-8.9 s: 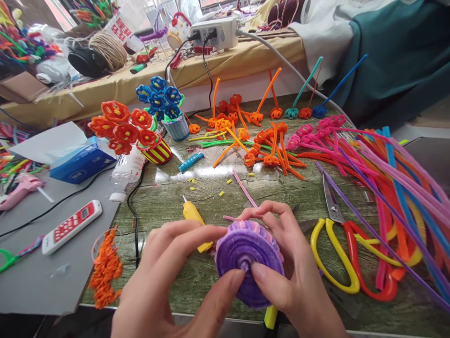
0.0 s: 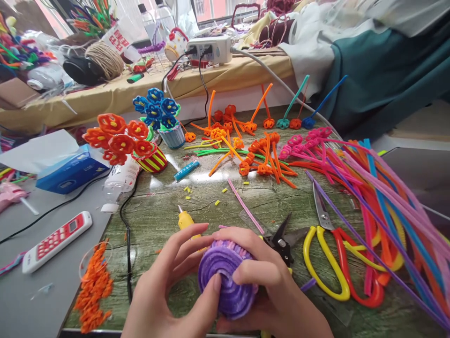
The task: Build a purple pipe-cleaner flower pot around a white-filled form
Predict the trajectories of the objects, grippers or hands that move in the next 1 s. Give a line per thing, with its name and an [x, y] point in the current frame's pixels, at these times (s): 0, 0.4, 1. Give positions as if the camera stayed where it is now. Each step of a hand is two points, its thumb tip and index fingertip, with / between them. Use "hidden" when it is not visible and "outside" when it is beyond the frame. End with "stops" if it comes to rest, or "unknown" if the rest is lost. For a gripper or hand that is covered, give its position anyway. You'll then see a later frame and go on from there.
purple pipe-cleaner flower pot: [228, 278] [233, 257] [222, 215]
right hand: [212, 328]/[228, 280] [222, 292]/[238, 256] [230, 232]/[219, 199]

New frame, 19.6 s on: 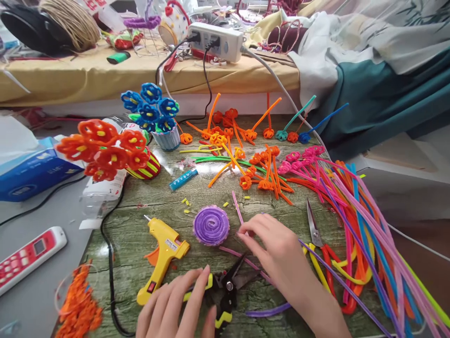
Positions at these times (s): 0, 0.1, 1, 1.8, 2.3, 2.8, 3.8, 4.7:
purple pipe-cleaner flower pot: [212, 226] [212, 226] [212, 226] [212, 226] [211, 225] [213, 227] [214, 234] [212, 251]
right hand: [241, 233]/[240, 240] [239, 230]/[237, 238] [225, 229]/[213, 224] [219, 239]/[221, 212] [213, 240]/[215, 207] [213, 242]/[217, 208] [217, 253]/[216, 213] [213, 276]/[206, 222]

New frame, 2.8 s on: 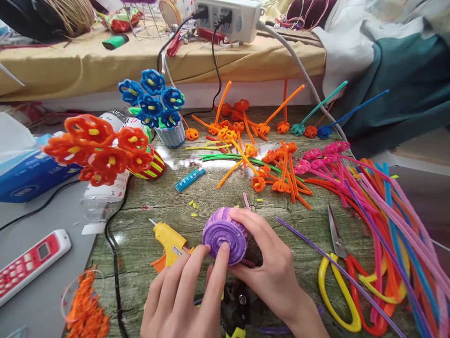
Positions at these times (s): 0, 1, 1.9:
purple pipe-cleaner flower pot: [225, 237] [227, 246] [226, 266]
left hand: [199, 270]/[223, 248] [202, 270]/[201, 245] [225, 256]/[209, 228]
right hand: [226, 253]/[231, 217] [230, 264]/[230, 222] [226, 292]/[219, 235]

